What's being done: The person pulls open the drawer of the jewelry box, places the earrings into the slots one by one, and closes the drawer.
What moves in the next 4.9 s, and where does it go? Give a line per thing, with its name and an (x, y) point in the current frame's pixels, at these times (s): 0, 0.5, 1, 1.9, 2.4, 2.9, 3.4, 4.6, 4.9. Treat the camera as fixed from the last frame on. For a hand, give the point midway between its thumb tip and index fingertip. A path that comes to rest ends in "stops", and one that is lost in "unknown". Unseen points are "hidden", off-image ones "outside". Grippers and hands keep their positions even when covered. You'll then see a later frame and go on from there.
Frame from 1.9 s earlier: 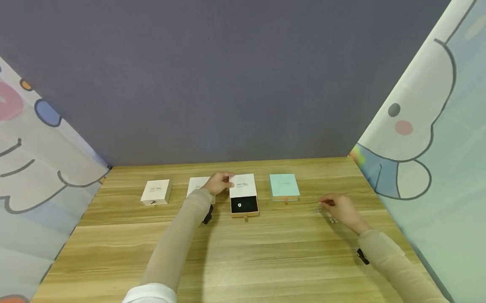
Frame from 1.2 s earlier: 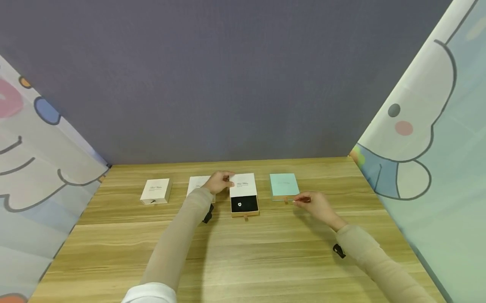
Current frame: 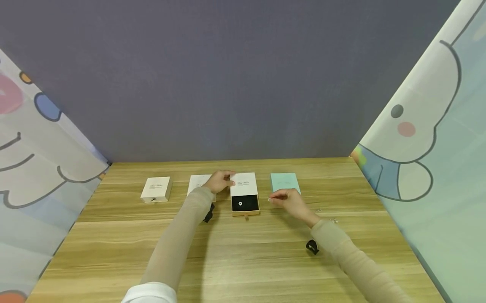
white stud earring: (269, 199) (263, 200) (254, 201) (248, 204) stops
right hand: (269, 202) (263, 202) (254, 203) (248, 205) (248, 206) (248, 207) (248, 206) stops

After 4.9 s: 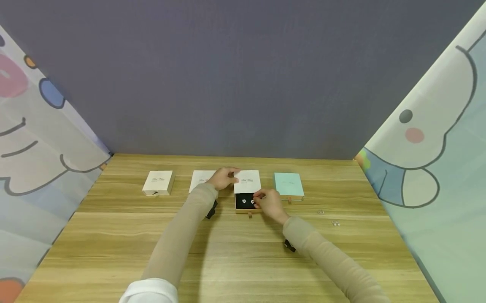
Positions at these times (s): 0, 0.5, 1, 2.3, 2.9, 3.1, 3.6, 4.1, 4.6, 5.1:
right hand: (253, 202) (253, 200) (248, 217) (245, 219) (244, 216) (244, 215) (244, 208) (244, 204) stops

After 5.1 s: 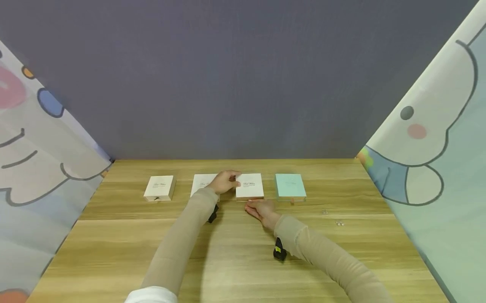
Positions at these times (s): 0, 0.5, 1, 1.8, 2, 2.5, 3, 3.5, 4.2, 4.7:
white drawer jewelry box: (204, 185) (204, 185) (204, 185) (204, 185) (204, 185) (206, 188) (209, 197) (212, 211) (218, 222) (236, 229)
left hand: (241, 180) (240, 178) (235, 178) (181, 197) (185, 184) (196, 179) (198, 190) (202, 204) (206, 216) (224, 222)
right hand: (246, 206) (245, 208) (243, 214) (264, 219) (264, 222) (264, 227) (257, 223) (241, 214) (230, 222) (248, 229)

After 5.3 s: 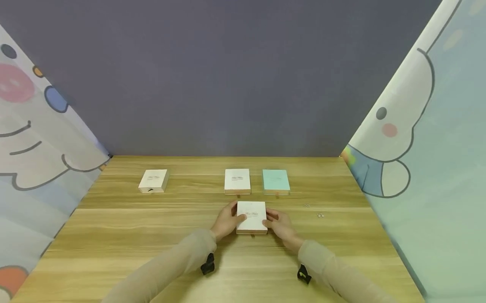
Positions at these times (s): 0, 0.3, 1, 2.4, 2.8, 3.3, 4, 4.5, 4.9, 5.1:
white drawer jewelry box: (251, 217) (264, 217) (281, 217) stops
left hand: (242, 211) (253, 211) (270, 210) stops
right hand: (264, 220) (276, 220) (294, 218) (295, 219) (304, 221) (288, 237) (281, 238) (281, 238) (281, 240) (281, 242)

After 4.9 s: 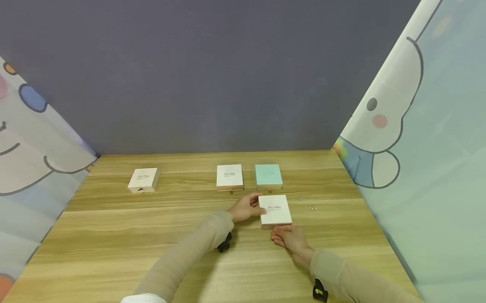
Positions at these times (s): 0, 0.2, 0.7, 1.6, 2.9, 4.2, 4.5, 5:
right hand: (275, 235) (275, 237) (276, 246) (276, 253) (289, 255) (306, 198) (303, 200) (302, 201)

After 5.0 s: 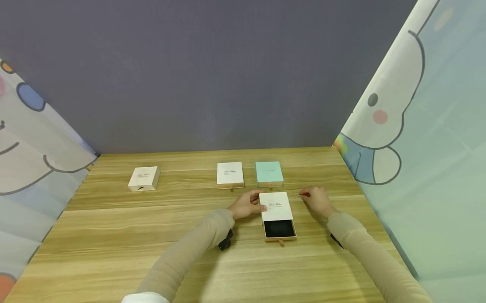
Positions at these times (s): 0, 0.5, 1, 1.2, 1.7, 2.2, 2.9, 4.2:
tiny silver earring: (300, 195) (299, 195) (302, 195) (301, 195) (298, 193) (290, 203) (279, 230) (273, 229)
right hand: (303, 199) (304, 198) (304, 197) (304, 196) (301, 195) (292, 206) (279, 236) (275, 234)

